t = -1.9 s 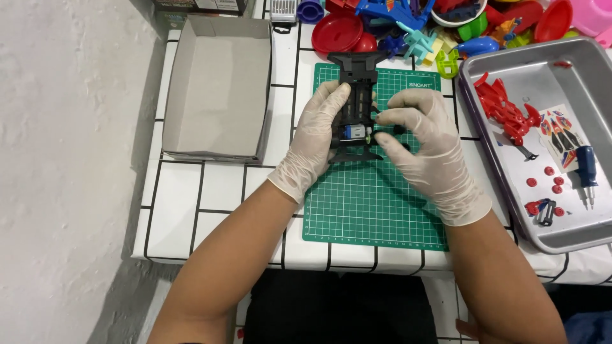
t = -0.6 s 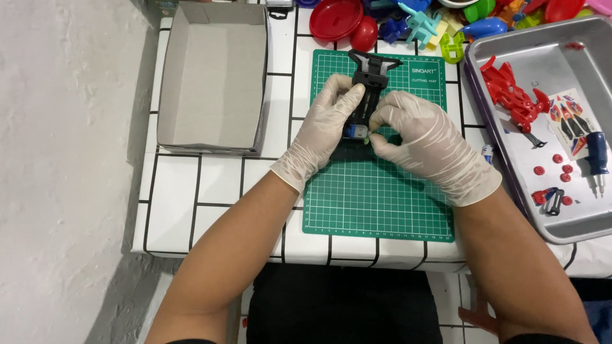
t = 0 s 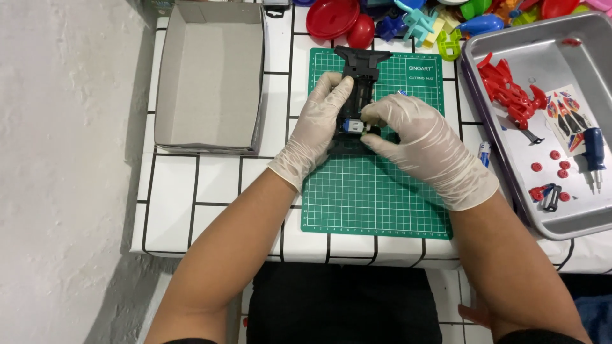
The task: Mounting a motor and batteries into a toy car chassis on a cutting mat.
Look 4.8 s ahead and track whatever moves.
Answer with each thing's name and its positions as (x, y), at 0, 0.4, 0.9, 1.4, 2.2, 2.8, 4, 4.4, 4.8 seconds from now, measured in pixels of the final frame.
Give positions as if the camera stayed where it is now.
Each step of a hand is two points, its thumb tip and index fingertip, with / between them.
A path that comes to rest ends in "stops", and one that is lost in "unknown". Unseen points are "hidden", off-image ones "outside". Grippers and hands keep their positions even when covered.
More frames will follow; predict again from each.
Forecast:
small silver motor with blue cap: (354, 126) (361, 118) (399, 90) (413, 77) (414, 83) (376, 109) (357, 121) stops
left hand: (361, 77)/(364, 90) (357, 77)/(361, 87) (348, 78)/(351, 81) (339, 70)/(344, 77) (344, 75)/(348, 82) (343, 74)/(352, 77) (345, 75)/(352, 79) stops
right hand: (367, 134)/(364, 123) (372, 120)/(369, 104) (409, 95)/(411, 75) (425, 86)/(402, 70) (424, 80)/(400, 80) (375, 118)/(375, 98) (356, 126)/(359, 111) (350, 126)/(356, 114) (349, 129)/(356, 115)

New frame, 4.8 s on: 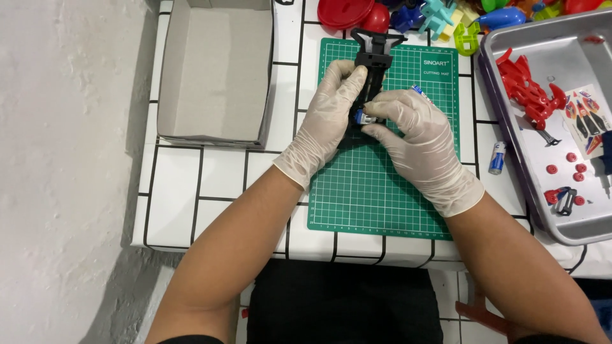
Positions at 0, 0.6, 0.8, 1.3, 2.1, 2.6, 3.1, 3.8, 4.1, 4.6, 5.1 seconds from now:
black toy car chassis: (368, 88) (370, 87) (370, 87) (367, 87) (369, 85) (367, 84) (364, 84) (384, 53) (389, 55) (393, 54) (395, 47)
small silver motor with blue cap: (365, 118) (366, 116) (364, 116) (362, 116) (361, 114) (358, 113) (359, 111) (378, 82) (383, 84) (386, 84) (389, 80)
left hand: (360, 71)/(364, 75) (360, 69)/(364, 74) (358, 69)/(365, 73) (367, 64)/(373, 72) (362, 63)/(365, 70) (361, 60)/(370, 67) (355, 59)/(363, 68) (382, 85)/(374, 36) (395, 90)/(384, 45) (396, 92)/(382, 40) (376, 77)/(374, 34)
right hand: (361, 125)/(369, 111) (366, 120)/(368, 104) (362, 120)/(365, 105) (366, 120)/(363, 100) (368, 120)/(366, 101) (368, 117)/(365, 101) (367, 114)/(367, 99) (393, 103)/(405, 65) (392, 96)/(407, 64) (395, 96)/(409, 64) (403, 93)/(408, 67)

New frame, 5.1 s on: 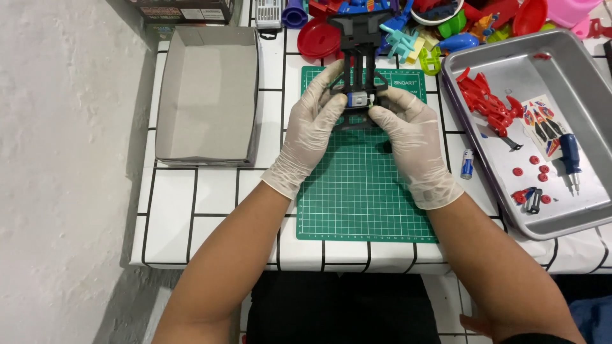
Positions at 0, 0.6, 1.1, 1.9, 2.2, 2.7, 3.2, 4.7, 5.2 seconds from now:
black toy car chassis: (360, 72) (366, 69) (372, 73) (369, 80) (361, 81) (369, 109) (374, 118) (352, 125) (346, 113)
small silver motor with blue cap: (358, 99) (368, 98) (373, 102) (368, 105) (360, 107) (368, 134) (370, 143) (347, 148) (342, 138)
left hand: (343, 98)/(340, 62) (354, 106)/(353, 68) (360, 113)/(358, 76) (371, 118)/(360, 79) (363, 111)/(355, 80) (368, 130)/(372, 105) (377, 135)/(370, 112) (346, 99)/(372, 118) (341, 87)/(362, 99)
right hand: (372, 110)/(375, 88) (379, 106)/(377, 89) (375, 103)/(380, 95) (367, 109)/(379, 87) (369, 105)/(375, 86) (385, 104)/(392, 64) (386, 103)/(387, 72) (440, 151)/(454, 127) (392, 116)/(396, 115)

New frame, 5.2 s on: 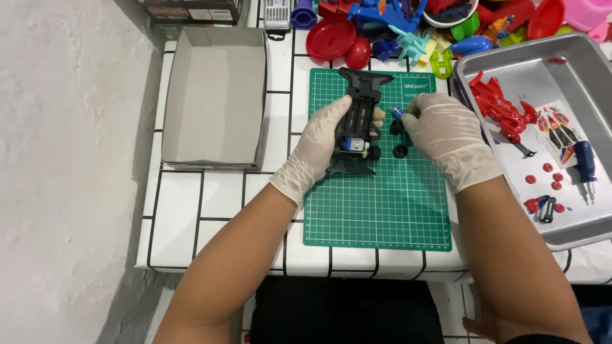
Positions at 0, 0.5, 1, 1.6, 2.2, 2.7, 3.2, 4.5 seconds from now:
blue and white AA battery: (402, 116) (424, 85) (371, 114) (356, 115) (360, 116) (355, 115) stops
blue and white AA battery: (479, 170) (479, 170) (479, 170) (479, 170) (479, 170) (479, 170) (479, 170) (455, 163)
left hand: (354, 93)/(375, 106) (358, 100)/(380, 113) (356, 94)/(365, 103) (343, 97)/(354, 101) (346, 109)/(352, 98) (343, 111)/(346, 95) (343, 111)/(348, 96) (359, 107)/(373, 85)
right hand: (403, 121)/(407, 120) (427, 81)/(424, 72) (363, 122)/(372, 110) (356, 131)/(353, 110) (358, 133)/(364, 123) (356, 127)/(358, 113) (358, 127)/(357, 111) (453, 182)/(457, 156)

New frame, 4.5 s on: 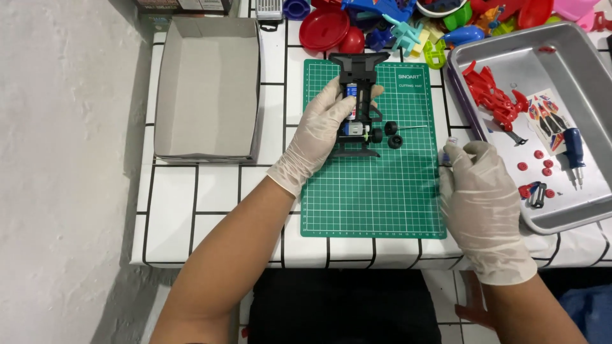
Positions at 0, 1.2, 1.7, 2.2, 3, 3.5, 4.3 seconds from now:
black toy car chassis: (358, 105) (357, 103) (359, 108) (365, 110) (373, 118) stops
small silver motor with blue cap: (354, 129) (353, 128) (355, 133) (360, 136) (367, 147) stops
blue and white AA battery: (351, 100) (353, 98) (354, 104) (359, 106) (368, 116) stops
blue and white AA battery: (449, 151) (366, 89) (361, 106) (368, 105) (377, 116) stops
left hand: (355, 95)/(368, 72) (356, 95)/(360, 67) (359, 101)/(362, 73) (382, 111)/(374, 79) (385, 122)/(376, 83) (387, 124)/(383, 96) (393, 127)/(389, 98)
right hand: (448, 170)/(452, 144) (361, 103)/(373, 69) (367, 103)/(367, 80) (369, 103)/(395, 75) (382, 95)/(393, 82) (376, 100)/(388, 90) (379, 99)/(386, 87)

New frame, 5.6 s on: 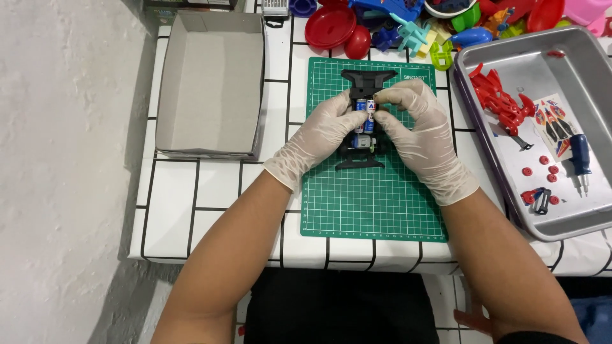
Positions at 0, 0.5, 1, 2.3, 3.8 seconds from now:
black toy car chassis: (363, 118) (363, 118) (362, 118) (365, 116) (372, 127)
blue and white AA battery: (370, 116) (370, 115) (371, 116) (388, 125) hidden
left hand: (376, 116)/(377, 91) (374, 113)/(376, 90) (375, 112)/(376, 90) (364, 105)/(371, 90) (366, 113)/(370, 90)
right hand: (373, 112)/(376, 98) (369, 113)/(374, 97) (370, 115)/(379, 103) (363, 123)/(372, 123) (551, 120)/(563, 104)

